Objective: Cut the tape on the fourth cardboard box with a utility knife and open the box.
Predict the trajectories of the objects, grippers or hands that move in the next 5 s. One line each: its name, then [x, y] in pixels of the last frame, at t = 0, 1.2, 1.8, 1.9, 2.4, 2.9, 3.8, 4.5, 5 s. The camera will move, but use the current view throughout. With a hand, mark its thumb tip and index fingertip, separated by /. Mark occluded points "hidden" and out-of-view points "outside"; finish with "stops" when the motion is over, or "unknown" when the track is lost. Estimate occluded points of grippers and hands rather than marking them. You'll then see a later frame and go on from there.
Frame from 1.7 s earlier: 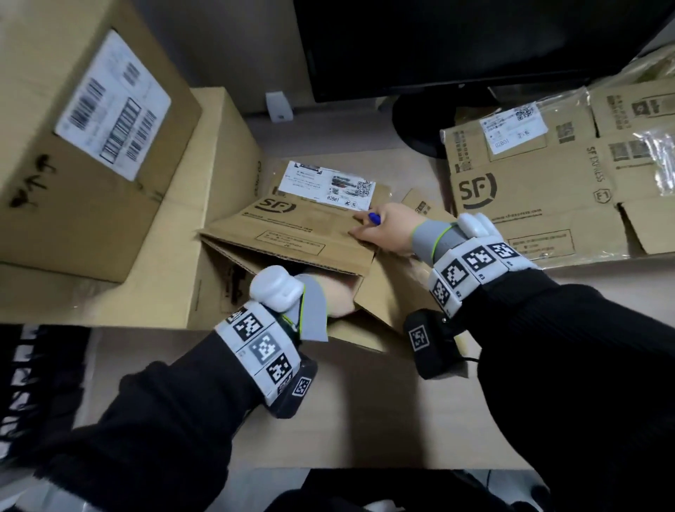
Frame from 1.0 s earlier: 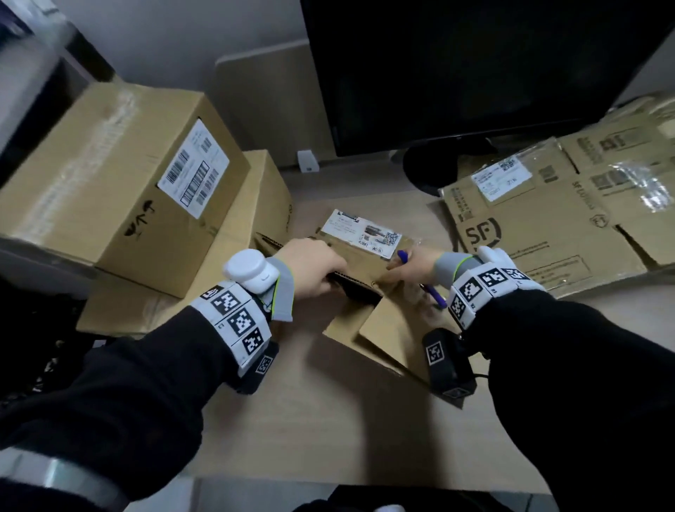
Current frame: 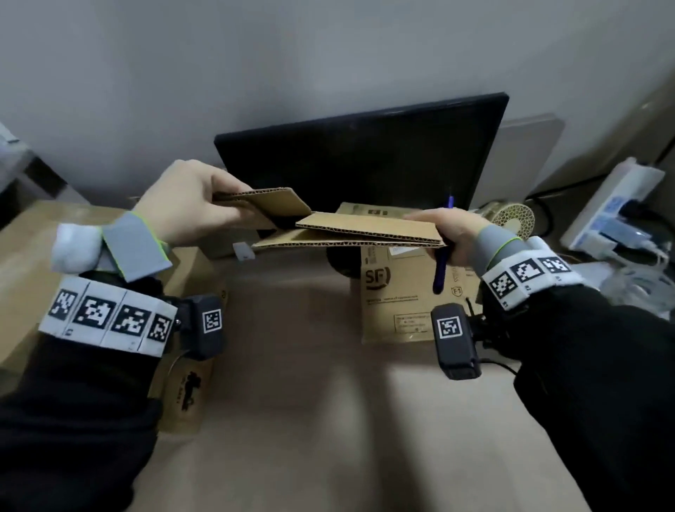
flattened SF Express carton: [337, 227] [455, 288] [451, 298] [453, 299] [441, 289] [435, 301] stops
blue utility knife: [443, 251] [530, 274] [514, 287] [511, 284] [448, 234] [269, 276] [140, 255] [306, 252] [431, 338]
taped cardboard box with recycling symbol: [32, 264] [32, 264] [32, 264] [32, 264] [32, 264] [32, 264] [30, 302] [193, 259] [331, 336]
left hand: [257, 215]/[264, 207] [428, 289]/[411, 280] [404, 304]/[354, 272] [406, 302]/[356, 273] [385, 270]/[352, 238] [173, 242]/[153, 222] outside [150, 242]/[96, 211] [297, 313]/[272, 278]
right hand: [403, 219]/[406, 229] [513, 285]/[519, 288] [506, 296]/[513, 301] [504, 293]/[514, 295] [448, 241]/[443, 229] [249, 276]/[248, 282] [103, 240]/[118, 241] [279, 232]/[293, 243] [398, 327]/[411, 329]

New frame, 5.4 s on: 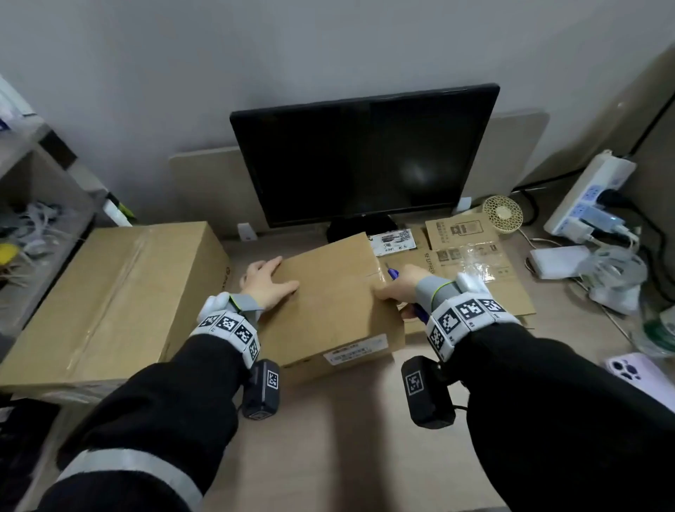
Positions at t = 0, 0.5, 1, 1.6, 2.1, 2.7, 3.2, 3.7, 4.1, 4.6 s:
blue utility knife: [408, 295] [418, 303] [411, 301] [393, 289] [391, 288] [402, 305] [408, 320] [432, 314] [394, 292] [387, 295]
taped cardboard box with recycling symbol: [325, 306] [319, 314] [323, 316] [326, 320] [327, 320] [325, 317] [323, 315] [323, 309] [311, 308] [308, 307]
left hand: [300, 282]/[278, 258] [369, 272]/[345, 238] [363, 261]/[347, 241] [358, 260]/[346, 243] [359, 260]/[346, 244] [359, 260]/[345, 243] [358, 260]/[344, 242] [351, 254]/[342, 242] [257, 261]/[254, 262] [249, 304]/[252, 328]
right hand: [377, 292]/[392, 297] [385, 280]/[394, 284] [393, 276]/[390, 281] [377, 273]/[371, 274] [377, 275]/[369, 282] [380, 293]/[375, 302] [385, 307]/[376, 313] [406, 289]/[400, 289] [365, 274]/[368, 276] [352, 280]/[367, 276]

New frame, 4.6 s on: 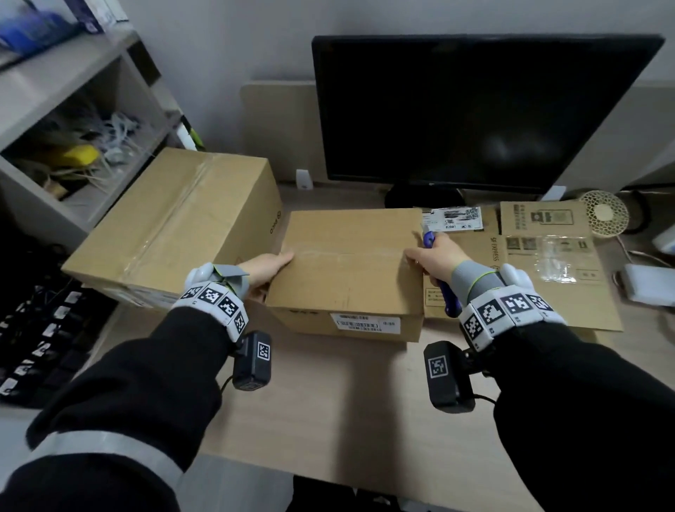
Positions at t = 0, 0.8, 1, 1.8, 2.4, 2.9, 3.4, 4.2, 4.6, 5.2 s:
blue utility knife: [441, 274] [474, 263] [465, 262] [460, 302] [455, 289] [444, 271] [465, 305] [457, 288] [446, 266] [426, 297]
taped cardboard box with recycling symbol: [348, 270] [336, 235] [351, 243] [345, 286] [365, 284] [364, 284] [364, 285] [352, 287] [337, 295] [340, 334]
left hand: [294, 250]/[293, 275] [285, 165]/[261, 173] [310, 179]/[289, 201] [327, 235]/[296, 230] [409, 238]/[397, 213] [405, 234]/[397, 217] [406, 230]/[396, 215] [331, 245]/[294, 227] [301, 235]/[264, 236] [320, 261]/[283, 270]
right hand: [406, 249]/[422, 248] [437, 186]/[448, 220] [432, 197]/[442, 226] [430, 248]/[432, 280] [430, 251]/[429, 261] [428, 249]/[425, 257] [431, 291]/[434, 305] [430, 253]/[425, 262] [419, 234]/[414, 247] [408, 264]/[399, 283]

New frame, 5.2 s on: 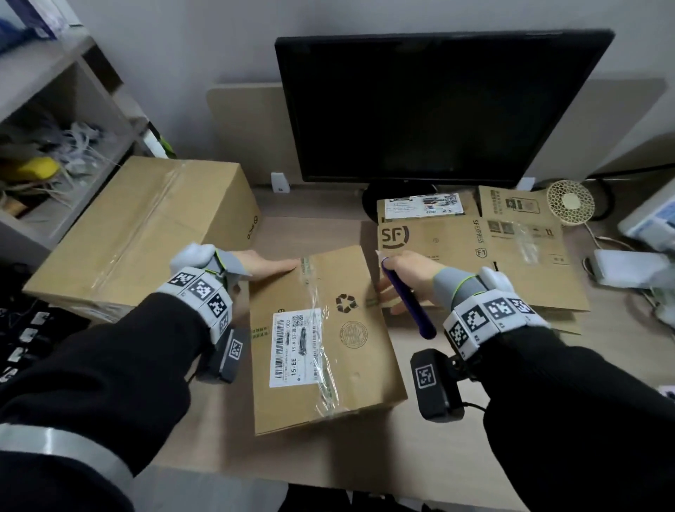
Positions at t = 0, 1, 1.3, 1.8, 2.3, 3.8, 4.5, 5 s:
blue utility knife: [405, 295] [348, 275] [350, 279] [368, 287] [406, 299] [280, 252] [267, 266] [260, 296]
taped cardboard box with recycling symbol: [322, 338] [307, 357] [306, 359] [308, 358] [309, 352] [278, 333] stops
left hand: [298, 265]/[262, 276] [333, 295]/[317, 257] [333, 295]/[315, 265] [328, 292]/[314, 263] [327, 284]/[312, 259] [270, 259]/[270, 253] [268, 260]/[267, 251] [267, 270]/[267, 243]
right hand: [385, 263]/[378, 282] [341, 271]/[340, 282] [345, 274]/[342, 283] [360, 285]/[357, 294] [386, 292]/[385, 304] [275, 251]/[288, 252] [268, 266]/[270, 275] [275, 297]/[266, 310]

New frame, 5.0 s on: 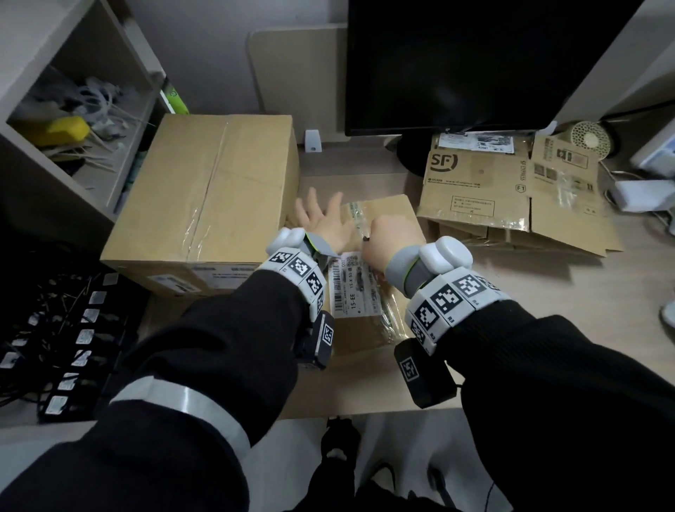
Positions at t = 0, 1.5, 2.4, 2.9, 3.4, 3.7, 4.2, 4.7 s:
blue utility knife: [367, 239] [387, 301] [401, 351] [420, 334] [407, 241] [400, 229] [390, 219] [462, 197]
taped cardboard box with recycling symbol: [364, 277] [369, 282] [371, 281] [373, 281] [378, 285] [380, 285] [374, 279] [377, 275]
left hand: [349, 220]/[340, 195] [356, 252]/[350, 220] [358, 250]/[348, 220] [362, 248]/[350, 220] [381, 237]/[345, 206] [380, 227]/[355, 213] [340, 205]/[335, 185] [293, 205]/[283, 219]
right hand: [378, 240]/[380, 250] [400, 297]/[402, 313] [420, 346]/[424, 365] [427, 328]/[443, 351] [397, 248]/[409, 260] [387, 245]/[398, 248] [368, 255]/[399, 245] [432, 201]/[442, 203]

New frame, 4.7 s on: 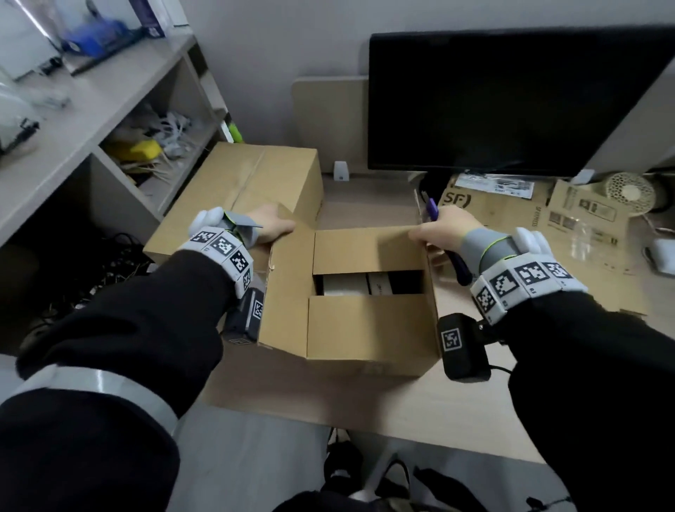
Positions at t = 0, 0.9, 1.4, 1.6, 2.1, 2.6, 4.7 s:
blue utility knife: [443, 234] [436, 231] [396, 247] [403, 229] [497, 246] [511, 306] [407, 269]
taped cardboard box with recycling symbol: [359, 296] [376, 292] [369, 297] [359, 296] [373, 300] [379, 285] [370, 305]
left hand: [296, 225]/[287, 235] [354, 205]/[368, 208] [328, 334]/[334, 297] [316, 314]/[320, 289] [347, 270]/[300, 287] [292, 262]/[321, 250] [359, 265]/[317, 271]
right hand: [415, 234]/[423, 238] [443, 246]/[435, 236] [410, 274]/[408, 259] [409, 248]/[413, 246] [473, 249]/[482, 251] [489, 289]/[499, 289] [401, 281]/[405, 283]

